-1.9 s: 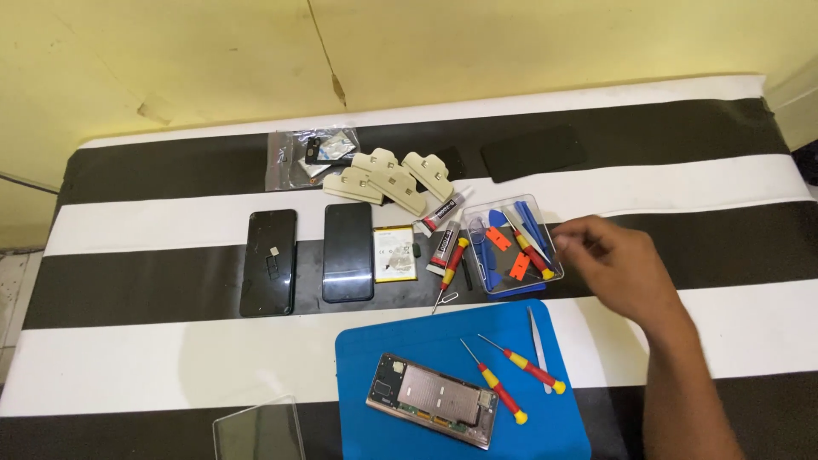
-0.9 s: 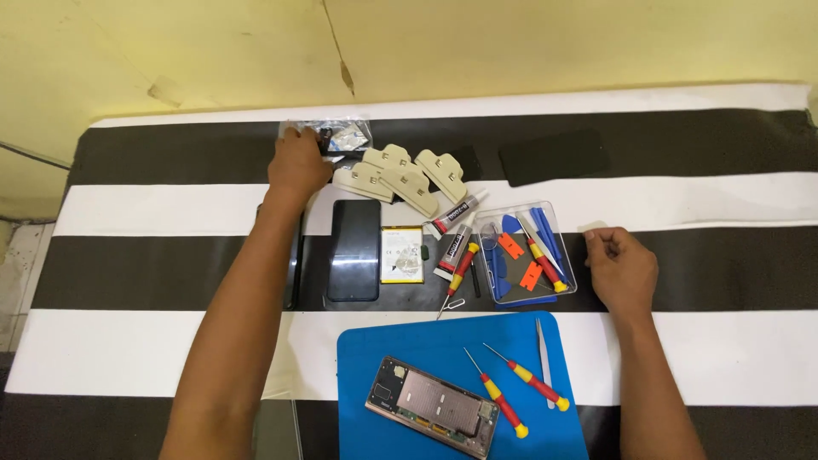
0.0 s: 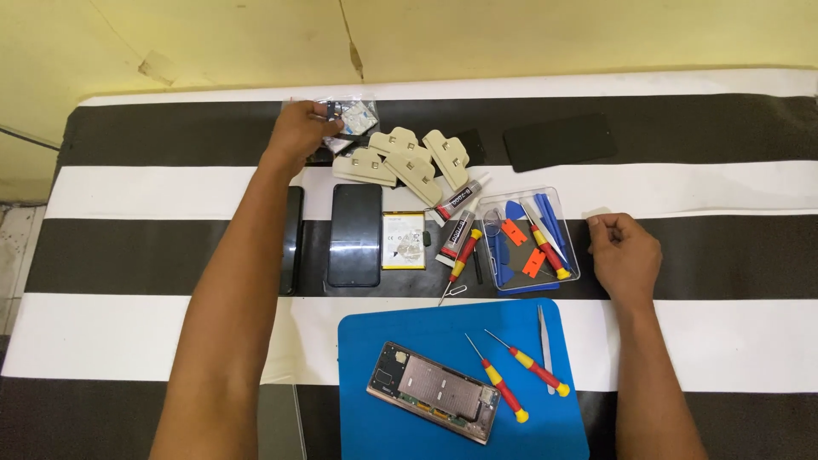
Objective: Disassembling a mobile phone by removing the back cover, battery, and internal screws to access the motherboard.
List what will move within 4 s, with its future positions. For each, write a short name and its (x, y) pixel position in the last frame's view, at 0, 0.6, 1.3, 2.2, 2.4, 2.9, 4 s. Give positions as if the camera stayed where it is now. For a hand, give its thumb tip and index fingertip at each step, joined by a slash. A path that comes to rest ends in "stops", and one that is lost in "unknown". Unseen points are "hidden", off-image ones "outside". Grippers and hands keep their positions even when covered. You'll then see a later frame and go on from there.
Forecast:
silver foil phone battery: (354, 120) (329, 154) (429, 382) (416, 400) (410, 396) (406, 389) (396, 387)
black L-shaped phone bracket: (335, 124) (304, 138) (425, 363) (414, 386) (415, 385) (411, 378) (413, 401)
opened rose-gold phone: (433, 391) (433, 391) (433, 391) (438, 426) (439, 430) stops
left hand: (342, 130)/(331, 120) (314, 143)/(295, 121) (428, 337)/(433, 312) (405, 411)/(410, 346) (391, 379)/(405, 337) (392, 367)/(404, 345) (383, 400)/(380, 375)
right hand: (598, 217)/(593, 223) (603, 222)/(597, 227) (456, 398)/(467, 337) outside/(460, 397) outside/(460, 396) (450, 403)/(444, 374) (465, 379)/(452, 376)

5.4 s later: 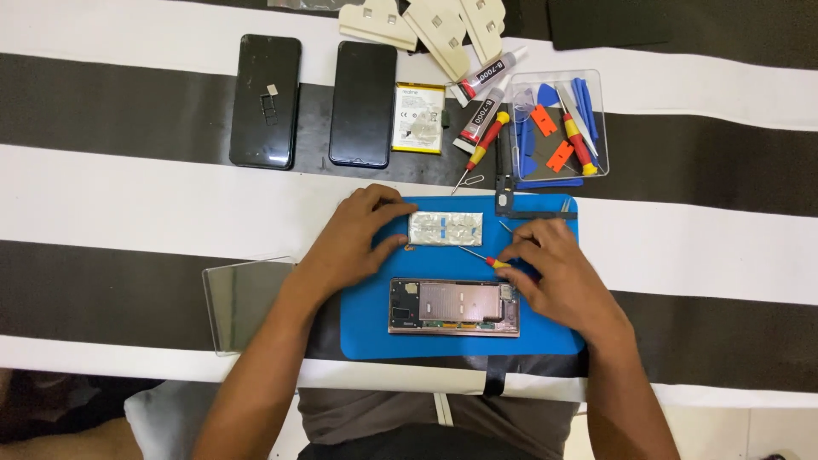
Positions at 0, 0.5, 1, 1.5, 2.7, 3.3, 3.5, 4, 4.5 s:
silver foil phone battery: (445, 229) (444, 226) (454, 238) (450, 245) (419, 237) (421, 236) (422, 238) (416, 236) (416, 236)
black L-shaped phone bracket: (509, 204) (509, 204) (509, 204) (509, 204) (503, 191) (520, 231) (517, 239) (486, 291) (511, 273)
left hand: (404, 234)/(414, 209) (404, 242)/(411, 212) (407, 240)/(419, 214) (413, 239)/(423, 217) (388, 215)/(396, 211) (395, 217)/(406, 215) (405, 225)/(416, 209) (464, 299)/(440, 316) (477, 315)/(484, 300)
right hand: (501, 270)/(501, 263) (483, 241)/(478, 204) (490, 243)/(485, 227) (490, 244)/(482, 231) (500, 218)/(516, 195) (533, 236)/(532, 228) (540, 255)/(534, 246) (522, 283)/(519, 216) (520, 288)/(515, 273)

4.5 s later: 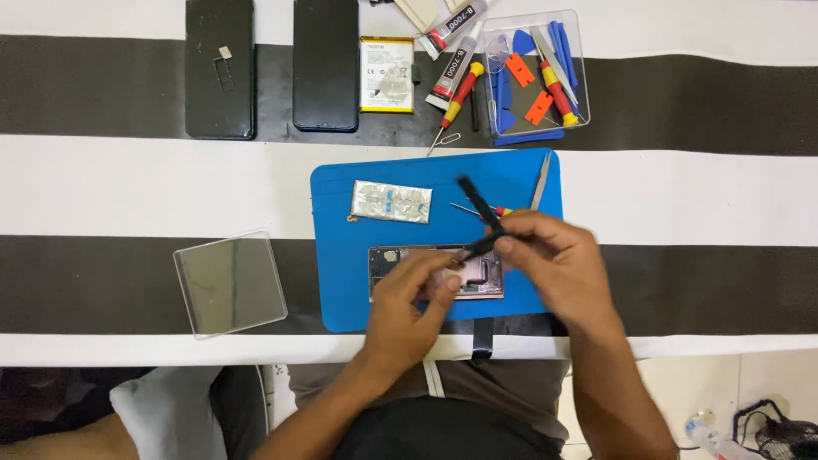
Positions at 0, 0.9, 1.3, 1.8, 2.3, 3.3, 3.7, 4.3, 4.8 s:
black L-shaped phone bracket: (487, 230) (467, 250) (470, 280) (470, 246) (458, 244) (445, 241) (436, 241) (399, 264) (391, 233)
left hand: (454, 276)/(461, 261) (419, 273)/(422, 258) (414, 297)/(416, 285) (417, 271)/(417, 259) (400, 262)/(409, 265) (402, 265)/(408, 264) (402, 264)/(408, 262) (332, 255)/(342, 275) (327, 237)/(335, 248)
right hand: (498, 245)/(492, 231) (494, 297)/(486, 248) (487, 341)/(482, 282) (485, 322)/(494, 266) (487, 251)/(486, 242) (476, 226)/(484, 222) (456, 201)/(454, 197) (512, 286)/(505, 265) (486, 300)/(481, 276)

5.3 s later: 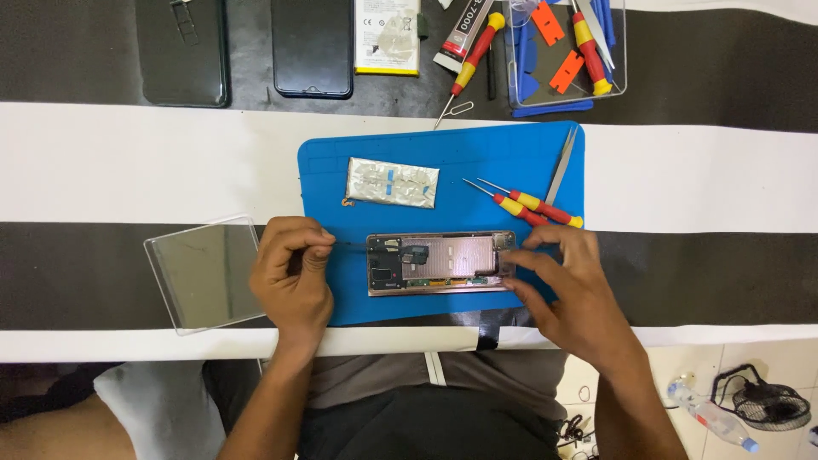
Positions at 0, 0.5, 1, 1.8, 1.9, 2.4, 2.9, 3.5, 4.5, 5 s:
black L-shaped phone bracket: (401, 252) (403, 250) (442, 268) (483, 258) (484, 255) (542, 238) (494, 250) stops
left hand: (320, 230)/(333, 242) (324, 231)/(333, 242) (346, 257)/(366, 269) (411, 255)/(425, 258) (416, 255)/(426, 251) (405, 245)/(413, 227) (419, 249)/(421, 243) (422, 250)/(422, 234) stops
right hand: (514, 283)/(506, 261) (506, 296)/(496, 276) (519, 307)/(507, 271) (494, 296)/(513, 242) (493, 297)/(511, 241) (540, 284)/(574, 226) (507, 292)/(520, 238) (504, 284)/(513, 233) (506, 289)/(511, 234) (507, 287)/(507, 239)

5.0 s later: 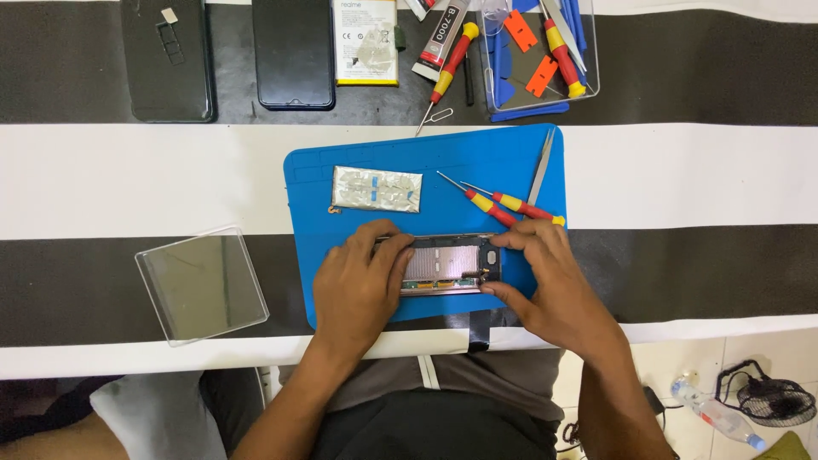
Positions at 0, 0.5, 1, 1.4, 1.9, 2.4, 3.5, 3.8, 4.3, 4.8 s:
black L-shaped phone bracket: (477, 245) (477, 245) (478, 245) (478, 244) (480, 243) (480, 244) (423, 244) (430, 261) (426, 268) (455, 272)
left hand: (408, 248)/(405, 240) (409, 244)/(411, 243) (413, 244)/(414, 236) (413, 242)/(416, 235) (410, 246)/(419, 237) (423, 246)/(425, 247) (433, 308)/(431, 295) (453, 316)/(453, 317) (424, 282)/(426, 272) (438, 288)/(439, 277)
right hand: (494, 288)/(491, 240) (498, 273)/(490, 240) (490, 290)/(489, 240) (496, 284)/(492, 240) (497, 270)/(489, 232) (500, 275)/(489, 236) (468, 238)/(463, 232) (462, 251)/(460, 243) (470, 298)/(463, 284) (529, 267)/(524, 259)

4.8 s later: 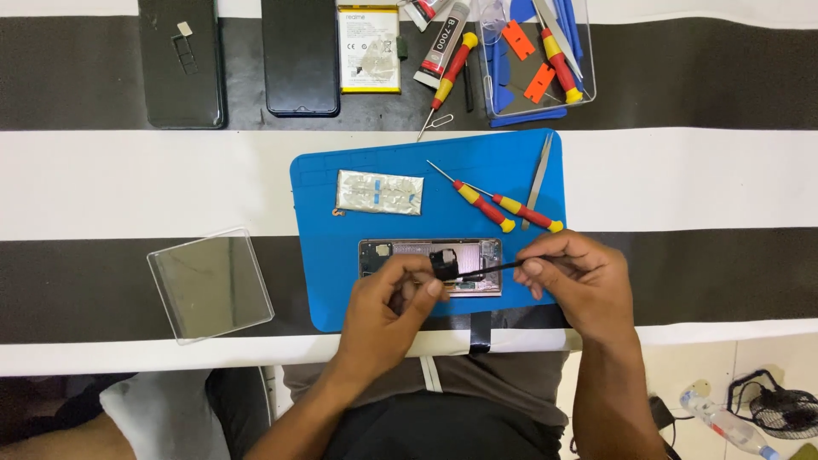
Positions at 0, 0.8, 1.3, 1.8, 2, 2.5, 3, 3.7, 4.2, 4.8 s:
black L-shaped phone bracket: (454, 271) (433, 265) (409, 277) (408, 278) (408, 278) (414, 293) (492, 293) (490, 297) (481, 274) (485, 301)
opened rose-gold phone: (429, 267) (429, 267) (429, 267) (429, 267) (431, 266) (436, 264) (460, 280) (461, 298) (454, 288) (455, 287)
left hand: (437, 286)/(438, 275) (404, 250)/(407, 223) (395, 264)/(395, 246) (387, 262)/(393, 244) (390, 265)/(395, 238) (408, 325)/(385, 277) (474, 388)/(476, 340) (428, 282)/(435, 258) (423, 282)/(422, 260) (422, 289)/(421, 269)
right hand: (527, 266)/(522, 258) (507, 270)/(504, 263) (466, 286)/(461, 282) (470, 288)/(458, 288) (465, 297)/(456, 283) (480, 265)/(494, 229) (460, 301)/(474, 237) (489, 342)/(511, 273) (483, 306)/(485, 259) (485, 325)/(485, 287)

